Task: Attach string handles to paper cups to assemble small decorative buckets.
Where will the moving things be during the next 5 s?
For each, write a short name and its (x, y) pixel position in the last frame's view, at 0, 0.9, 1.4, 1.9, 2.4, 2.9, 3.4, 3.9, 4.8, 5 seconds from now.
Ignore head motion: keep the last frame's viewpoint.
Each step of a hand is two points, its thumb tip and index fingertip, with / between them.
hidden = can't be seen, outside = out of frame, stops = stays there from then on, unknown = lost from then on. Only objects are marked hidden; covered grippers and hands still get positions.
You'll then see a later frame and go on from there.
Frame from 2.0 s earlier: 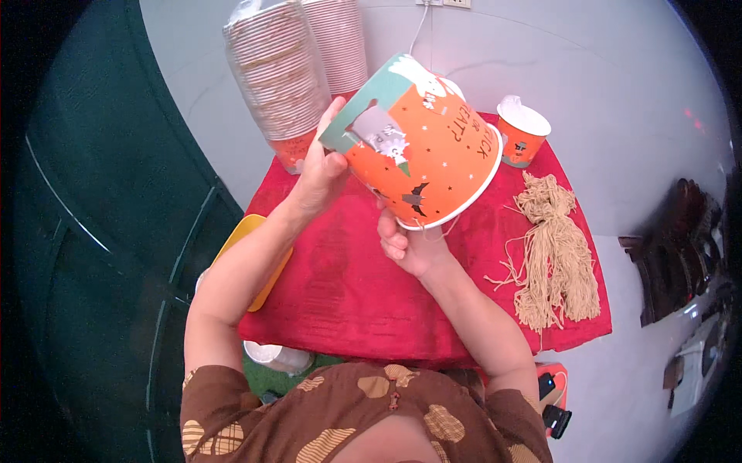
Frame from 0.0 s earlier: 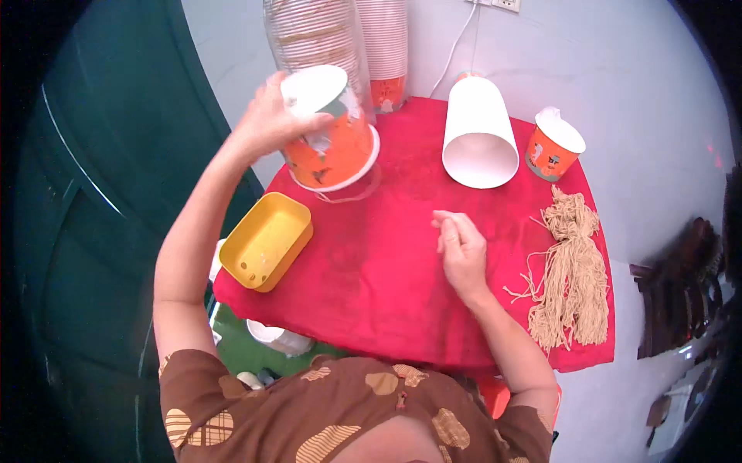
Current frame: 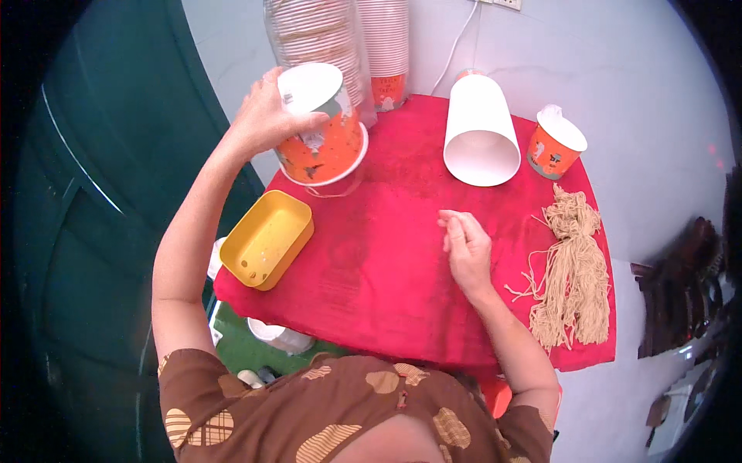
orange paper bucket with string handle: (320, 127) (358, 152) (358, 155) (361, 166) (359, 152) stops
orange Halloween paper cup: (481, 156) (481, 156) (481, 156) (481, 156) (481, 156) (480, 158) (480, 156) (482, 157) (492, 175) (494, 176)
left hand: (327, 118)/(289, 76) (370, 146)/(332, 105) (371, 151)/(333, 112) (391, 130)/(367, 102) (435, 167)/(429, 162) (440, 175)/(439, 160) (441, 177)/(441, 158) (443, 177)/(443, 161) (430, 166)/(439, 165) (433, 165)/(440, 170)
right hand: (452, 220)/(442, 216) (461, 230)/(452, 230) (456, 233)/(447, 234) (449, 241)/(441, 241) (468, 226)/(466, 224) (507, 183)/(516, 179) (506, 178)/(511, 180) (504, 180)/(508, 181) (514, 212)/(508, 211) (516, 216)/(509, 218)

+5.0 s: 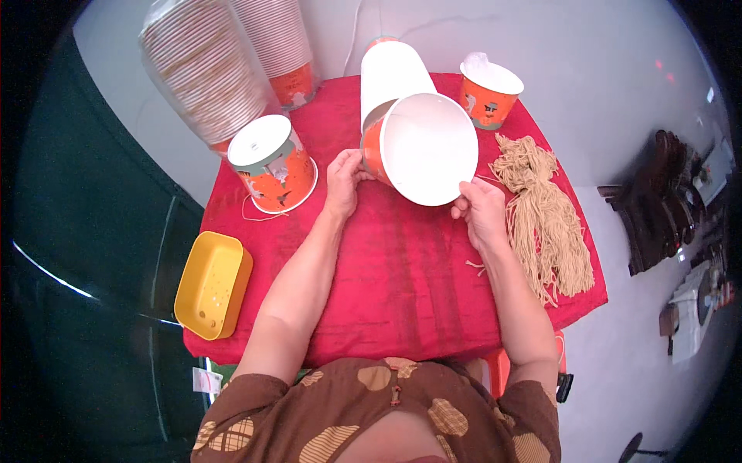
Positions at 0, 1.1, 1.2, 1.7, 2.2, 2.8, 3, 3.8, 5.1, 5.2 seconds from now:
orange Halloween paper cup: (421, 149) (413, 168) (408, 173) (415, 181) (415, 180) (431, 172) (432, 172) (437, 169) stops
left hand: (357, 151)/(367, 154) (374, 134)/(371, 145) (376, 140)/(369, 147) (393, 158)/(388, 159) (414, 191)/(417, 189) (420, 195)/(420, 191) (420, 195)/(420, 191) (424, 199)/(420, 191) (422, 191)/(417, 188) (421, 186)/(416, 182)
right hand: (460, 182)/(453, 186) (446, 196)/(447, 201) (443, 198)/(443, 199) (438, 207)/(441, 194) (437, 209)/(437, 189) (435, 215)/(438, 192) (434, 216)/(438, 192) (432, 216)/(440, 200) (425, 217)/(435, 205) (423, 219)/(432, 210)

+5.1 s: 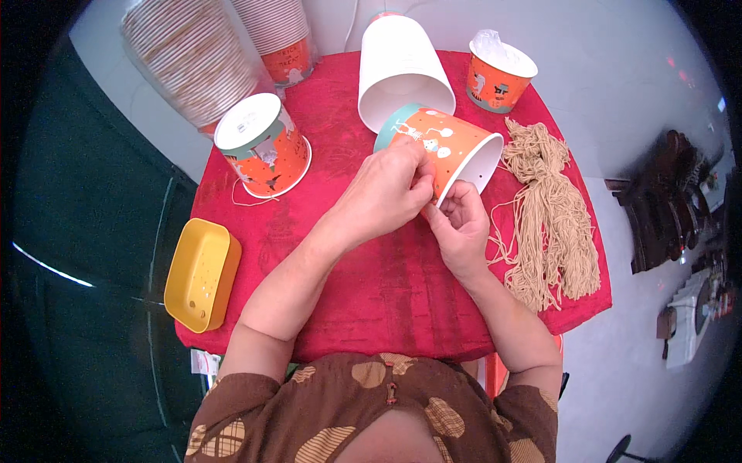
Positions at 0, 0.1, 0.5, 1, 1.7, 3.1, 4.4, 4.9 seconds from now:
orange Halloween paper cup: (443, 154) (444, 153) (443, 154) (421, 166) (380, 259) (396, 241) stops
strand of tan string: hidden hidden hidden hidden (541, 334) (497, 328) (470, 322) (466, 330)
left hand: (423, 179)/(418, 175) (422, 173)/(417, 169) (373, 170)/(370, 161) (184, 251)/(182, 253) (233, 278)/(233, 253) (363, 337)/(371, 337) (403, 337)/(407, 328) (396, 348)/(394, 351)
right hand: (425, 207)/(438, 194) (423, 209)/(434, 200) (420, 208)/(427, 194) (399, 225)/(410, 214) (378, 331)/(391, 325) (458, 387)/(464, 381) (442, 346)/(428, 342) (414, 347)/(414, 340)

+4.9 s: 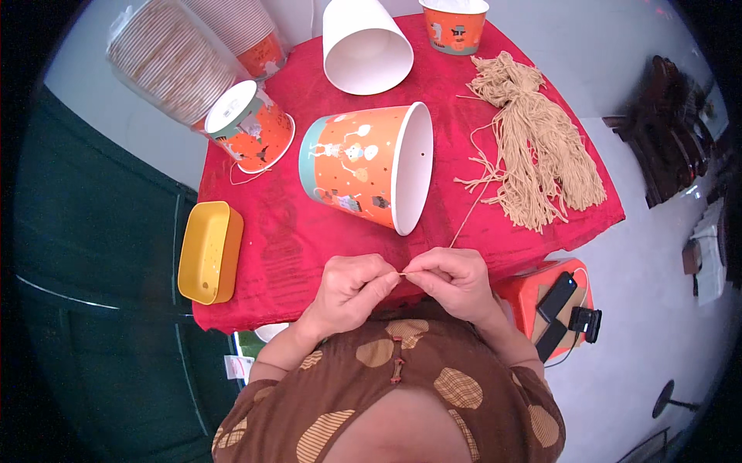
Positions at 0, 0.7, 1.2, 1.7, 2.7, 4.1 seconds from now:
orange Halloween paper cup: (369, 166) (369, 166) (369, 166) (374, 146) (352, 183) (350, 184)
strand of tan string: (456, 237) (461, 234) (458, 245) (449, 257) (465, 230) (470, 221)
left hand: (392, 274)/(391, 280) (404, 264)/(399, 261) (346, 219)/(368, 199) (329, 159)/(346, 148) (349, 215)/(356, 202) (381, 240)/(380, 236)
right hand: (413, 274)/(410, 265) (419, 265)/(419, 265) (404, 291)/(405, 292) (390, 341)/(386, 339) (404, 248)/(415, 256) (396, 233)/(406, 247)

